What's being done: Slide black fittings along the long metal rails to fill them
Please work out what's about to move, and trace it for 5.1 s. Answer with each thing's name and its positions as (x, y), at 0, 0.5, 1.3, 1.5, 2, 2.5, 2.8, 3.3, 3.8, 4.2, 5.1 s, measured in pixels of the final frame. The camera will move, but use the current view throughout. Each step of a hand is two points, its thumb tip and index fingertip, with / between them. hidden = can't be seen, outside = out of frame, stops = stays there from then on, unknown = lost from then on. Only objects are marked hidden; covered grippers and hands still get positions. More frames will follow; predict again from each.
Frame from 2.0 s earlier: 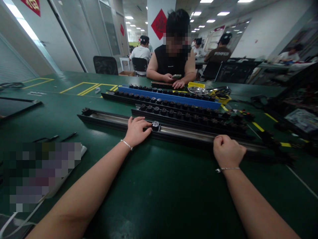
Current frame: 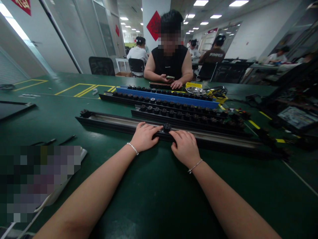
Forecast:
black plastic fitting: (167, 127) (170, 128) (175, 129) (177, 129) (179, 130) (183, 131) (187, 132) (191, 132) (195, 133) (198, 133) (204, 134)
right hand: (175, 142)/(170, 133) (177, 142)/(172, 133) (179, 139)/(177, 135) (180, 137)/(179, 135) (178, 132)/(181, 128) (182, 133)/(184, 129) (185, 133)/(187, 130) (189, 134)/(191, 131) (193, 135)/(195, 131) (195, 134)/(197, 132) (201, 136)/(203, 133)

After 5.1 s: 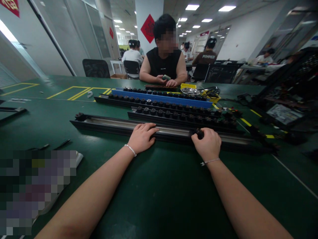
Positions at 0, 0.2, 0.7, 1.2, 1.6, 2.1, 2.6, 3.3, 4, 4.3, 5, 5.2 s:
black plastic fitting: (199, 133) (201, 134) (206, 134) (210, 134) (214, 134) (219, 134) (225, 135) (235, 136) (240, 137) (243, 137) (246, 138) (253, 139)
left hand: (154, 137)/(159, 130) (154, 137)/(159, 130) (153, 137)/(159, 130) (153, 137)/(158, 130) (153, 137)/(158, 130) (153, 138)/(157, 131) (153, 138)/(155, 134) (153, 138)/(154, 135) (153, 138)/(154, 135) (153, 138)/(154, 135) (150, 136)/(150, 134) (149, 136)/(150, 134)
right hand: (197, 135)/(199, 132) (198, 135)/(201, 132) (203, 135)/(205, 132) (206, 135)/(209, 133) (210, 135)/(214, 133) (214, 136)/(218, 134) (219, 136)/(223, 135) (228, 137)/(233, 136) (233, 137)/(240, 137) (236, 137)/(243, 138) (239, 138)/(246, 138) (245, 139)/(253, 139)

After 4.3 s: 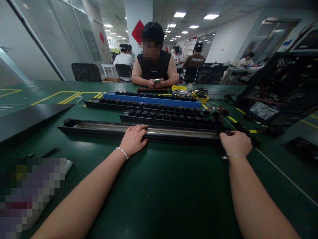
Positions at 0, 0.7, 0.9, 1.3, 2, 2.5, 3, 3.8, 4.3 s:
black plastic fitting: (229, 133) (232, 134) (238, 135) (240, 135) (244, 136) (252, 137) (259, 139) (262, 139) (263, 139)
right hand: (223, 134)/(229, 134) (226, 134)/(232, 134) (231, 135)/(238, 134) (233, 135)/(239, 134) (236, 137)/(239, 134) (242, 138)/(247, 135) (248, 139)/(253, 136) (254, 140)/(258, 138) (255, 137)/(259, 134)

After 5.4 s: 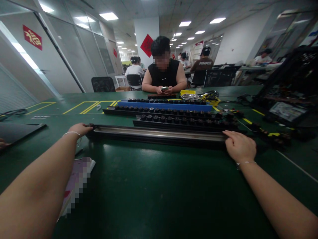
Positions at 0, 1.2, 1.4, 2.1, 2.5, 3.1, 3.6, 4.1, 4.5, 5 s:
black plastic fitting: (88, 127) (97, 127) (98, 126) (104, 128) (106, 128) (108, 128) (113, 129) (115, 129) stops
left hand: (93, 128)/(88, 129) (103, 128)/(96, 132) (104, 129)/(97, 132) unknown

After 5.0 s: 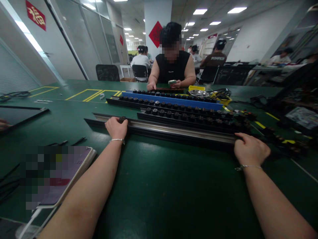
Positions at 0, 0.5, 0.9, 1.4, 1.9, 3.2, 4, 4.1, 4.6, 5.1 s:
black plastic fitting: (122, 119) (125, 120) (126, 120) (128, 120) (130, 121) (136, 122) (140, 122) (141, 122) (143, 122) (145, 123)
left hand: (125, 120)/(121, 121) (128, 121)/(124, 121) (129, 121)/(124, 122) (131, 121)/(126, 122) (133, 121)/(128, 123) (141, 123)/(134, 124) (144, 124)/(138, 125) (144, 124)/(138, 125) (146, 124)/(140, 125) (148, 125)/(142, 125)

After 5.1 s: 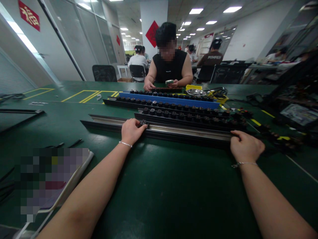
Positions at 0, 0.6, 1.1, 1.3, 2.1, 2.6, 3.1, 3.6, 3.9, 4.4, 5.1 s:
black plastic fitting: (143, 123) (147, 124) (149, 124) (151, 125) (155, 126) (158, 126) (159, 126) (162, 127) (163, 126) (165, 127) (168, 127)
left hand: (145, 125)/(139, 126) (148, 126)/(143, 126) (150, 127)/(145, 126) (151, 128)/(148, 127) (151, 128)/(151, 127) (153, 130)/(154, 128) (154, 132)/(155, 128) (155, 133)/(158, 128) stops
right hand: (236, 138)/(231, 133) (236, 138)/(231, 133) (237, 138)/(231, 133) (237, 138)/(231, 132) (237, 138)/(232, 133) (237, 138)/(232, 133) (236, 138)/(231, 133) (227, 135)/(224, 131) (197, 135)/(194, 130) (162, 128)/(166, 126) (166, 128)/(169, 126)

